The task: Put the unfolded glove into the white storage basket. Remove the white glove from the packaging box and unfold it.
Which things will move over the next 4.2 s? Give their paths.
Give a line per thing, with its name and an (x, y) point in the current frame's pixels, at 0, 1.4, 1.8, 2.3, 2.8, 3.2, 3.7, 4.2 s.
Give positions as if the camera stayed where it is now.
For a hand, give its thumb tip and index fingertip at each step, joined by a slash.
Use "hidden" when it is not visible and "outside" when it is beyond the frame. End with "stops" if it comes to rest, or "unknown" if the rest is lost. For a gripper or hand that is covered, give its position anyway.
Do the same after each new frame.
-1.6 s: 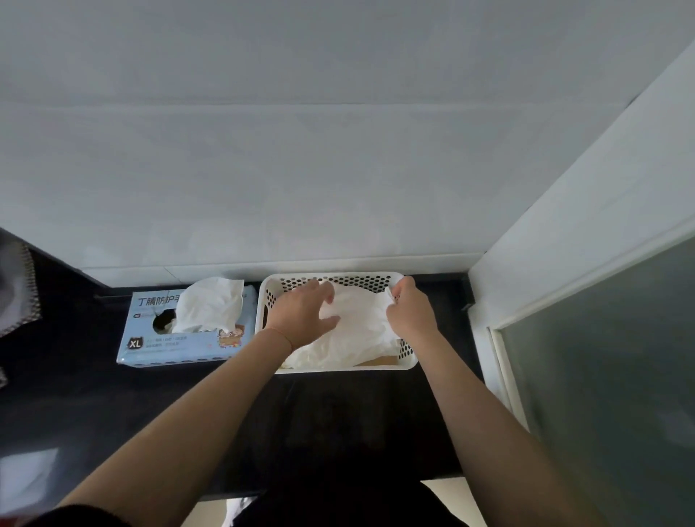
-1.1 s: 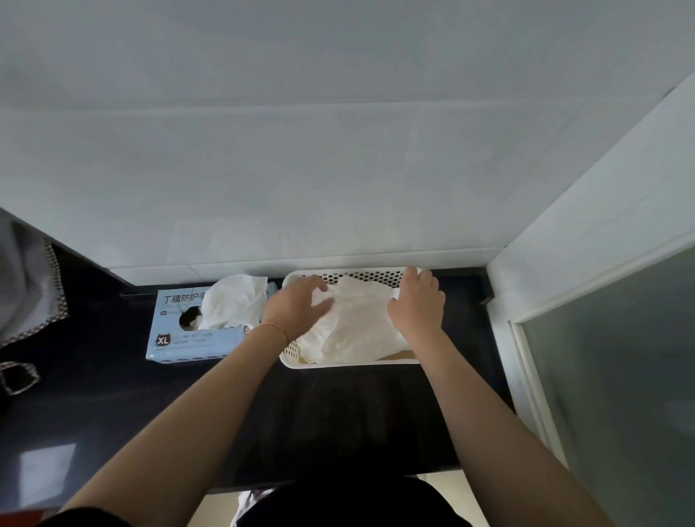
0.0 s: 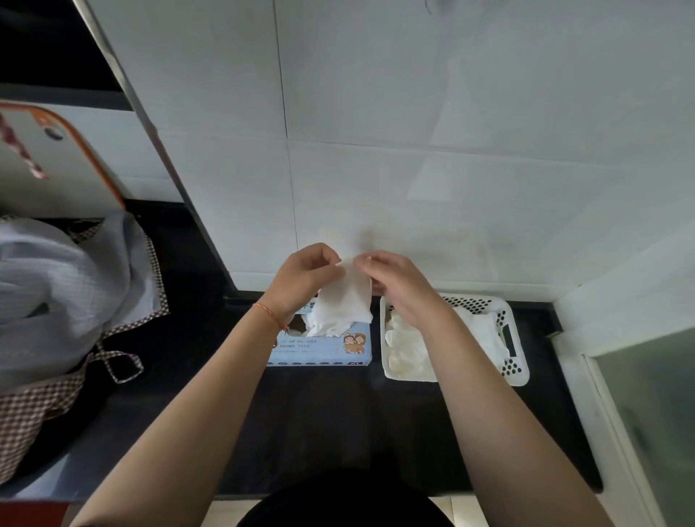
white disposable glove: (343, 296) (432, 284) (442, 332) (464, 340) (461, 337) (453, 338) (472, 338) (459, 340)
left hand: (342, 271)/(338, 272) (409, 284)/(394, 296) (424, 314)/(409, 320) (449, 312)/(431, 308) (439, 351)/(430, 338) (410, 338)/(406, 331) (452, 345)/(443, 320) (438, 377)/(435, 314)
right hand: (353, 259)/(349, 265) (473, 262)/(477, 274) (485, 318)/(479, 318) (504, 325)/(502, 315) (468, 334)/(467, 331) (469, 336)/(465, 328) (468, 337)/(467, 317) (452, 369)/(456, 321)

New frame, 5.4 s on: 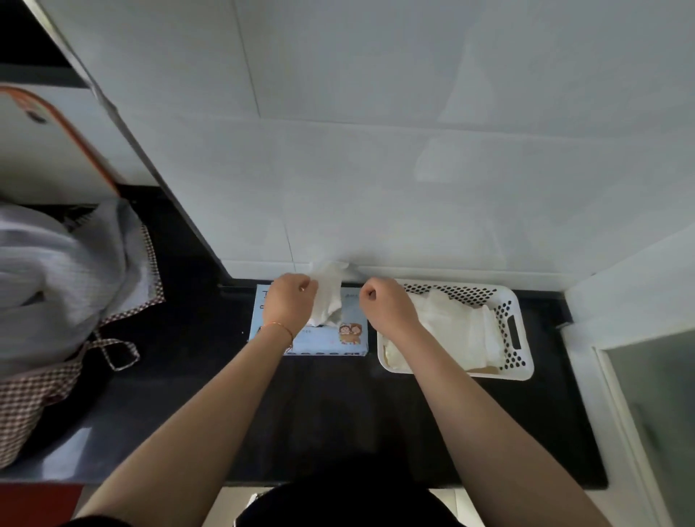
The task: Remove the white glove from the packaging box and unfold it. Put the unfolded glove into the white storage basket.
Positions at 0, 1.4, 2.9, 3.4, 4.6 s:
white disposable glove: (326, 291) (339, 303) (428, 329) (445, 332) (452, 331)
left hand: (310, 282)/(301, 300) (317, 264)/(334, 248) (418, 296)/(413, 304) (437, 299)/(441, 285) (393, 320)/(376, 285)
right hand: (370, 292)/(365, 303) (331, 262)/(341, 266) (496, 318)/(489, 302) (510, 325)/(497, 316) (411, 296)/(408, 299)

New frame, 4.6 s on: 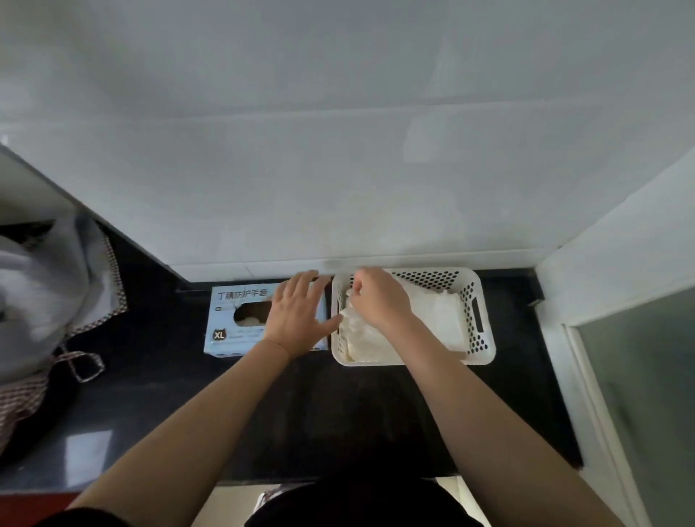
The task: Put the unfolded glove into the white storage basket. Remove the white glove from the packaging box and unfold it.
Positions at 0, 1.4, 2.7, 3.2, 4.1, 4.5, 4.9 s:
white disposable glove: hidden (254, 312) (242, 301) (241, 307) (217, 307) (305, 273) (327, 258)
left hand: (341, 313)/(327, 278) (243, 355)/(235, 281) (250, 326)/(248, 291) (237, 284)/(233, 292) (249, 278)/(254, 277) (282, 262)/(277, 282) (291, 231)/(273, 263)
right hand: (361, 287)/(358, 291) (278, 300)/(279, 303) (271, 271)/(279, 284) (271, 287)/(267, 260) (264, 250)/(263, 256) (361, 230)/(356, 242) (372, 228)/(398, 216)

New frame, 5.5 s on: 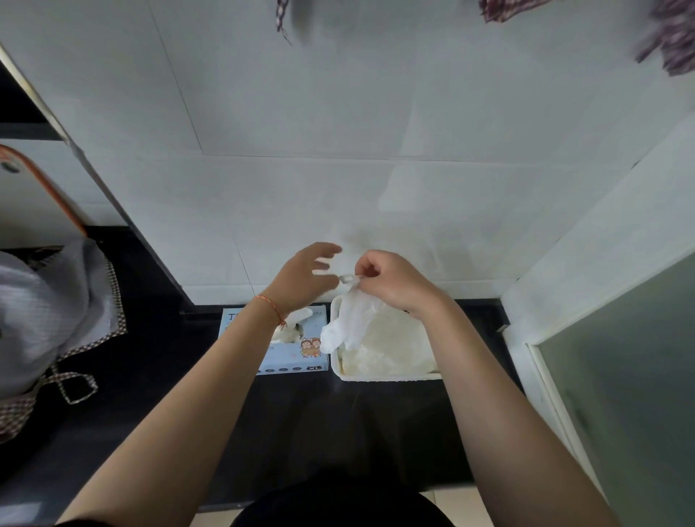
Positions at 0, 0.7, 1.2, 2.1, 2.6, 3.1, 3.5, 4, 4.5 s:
white disposable glove: (352, 314) (356, 281) (358, 311) (401, 336) stops
white disposable glove: (291, 326) (291, 326) (291, 326) (291, 326) (291, 326) (291, 326) (270, 314) (244, 291) (282, 296)
left hand: (331, 278)/(342, 256) (345, 296)/(333, 305) (333, 294)/(334, 305) (360, 321)/(374, 315) (391, 354)/(382, 326) (321, 306)/(316, 299) (253, 296)/(250, 316) (227, 260)/(237, 263) (278, 247)/(274, 257)
right hand: (362, 280)/(358, 278) (386, 239)/(404, 253) (400, 280)/(402, 287) (443, 333)/(427, 318) (425, 333)/(414, 321) (374, 318)/(368, 302) (308, 309)/(308, 305) (302, 283)/(293, 283) (286, 287)/(298, 289)

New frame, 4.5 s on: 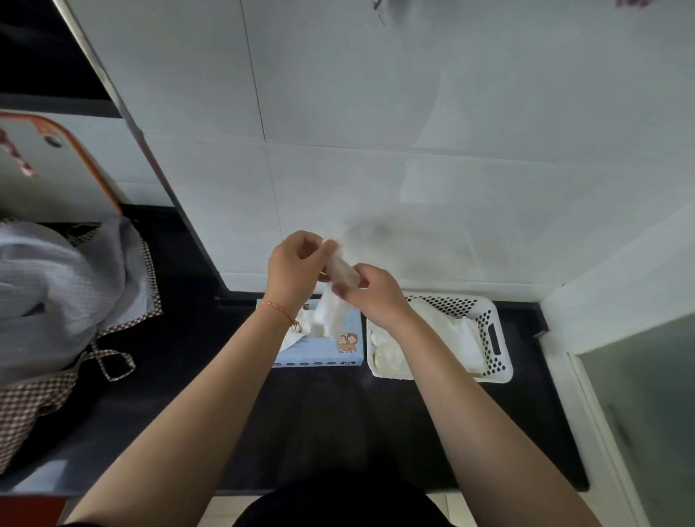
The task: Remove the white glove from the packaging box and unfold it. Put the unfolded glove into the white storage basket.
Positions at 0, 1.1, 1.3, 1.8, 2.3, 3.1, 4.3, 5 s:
white disposable glove: (333, 293) (368, 290) (366, 296) (372, 279) (395, 317) (411, 295) (427, 339) (431, 339)
left hand: (329, 242)/(323, 252) (374, 276)/(370, 291) (379, 266)/(369, 284) (352, 265)/(348, 258) (382, 288)/(378, 284) (386, 287)/(386, 298) (409, 303)/(410, 294) (395, 359)/(391, 357)
right hand: (334, 283)/(344, 284) (384, 275)/(392, 270) (400, 262)/(401, 270) (398, 271)/(440, 275) (397, 283)/(401, 286) (447, 262)/(450, 266) (485, 334)/(469, 324) (485, 334)/(476, 324)

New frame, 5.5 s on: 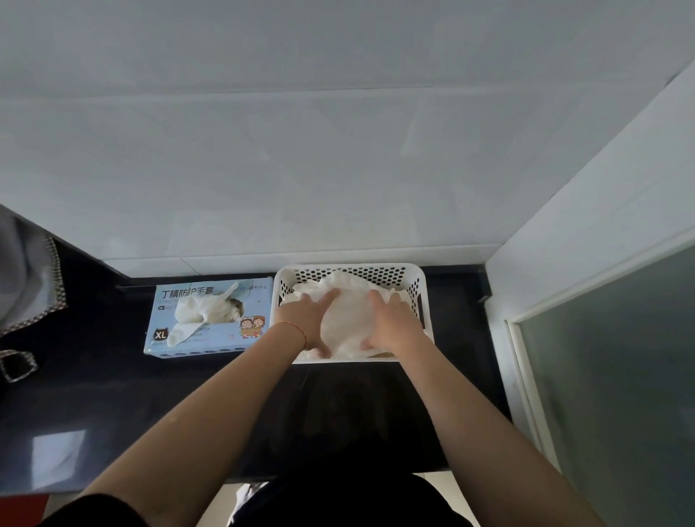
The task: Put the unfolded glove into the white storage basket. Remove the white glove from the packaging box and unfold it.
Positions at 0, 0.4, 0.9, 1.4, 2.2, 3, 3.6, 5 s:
white disposable glove: (347, 315) (344, 315) (320, 327) stops
white disposable glove: (202, 311) (202, 311) (202, 311) (170, 297) (181, 287) (198, 302) (224, 293) (303, 318)
left hand: (328, 354)/(337, 289) (331, 355)/(335, 289) (220, 303)/(205, 287) (170, 265)/(169, 279) (183, 276)/(191, 270) (184, 259)/(182, 245) (205, 272)/(222, 260) (291, 297)/(284, 301)
right hand: (364, 344)/(371, 295) (376, 336)/(373, 292) (276, 302)/(272, 307) (228, 291)/(227, 300) (198, 262)/(208, 268) (242, 267)/(253, 249) (255, 273)/(246, 256) (356, 296)/(358, 307)

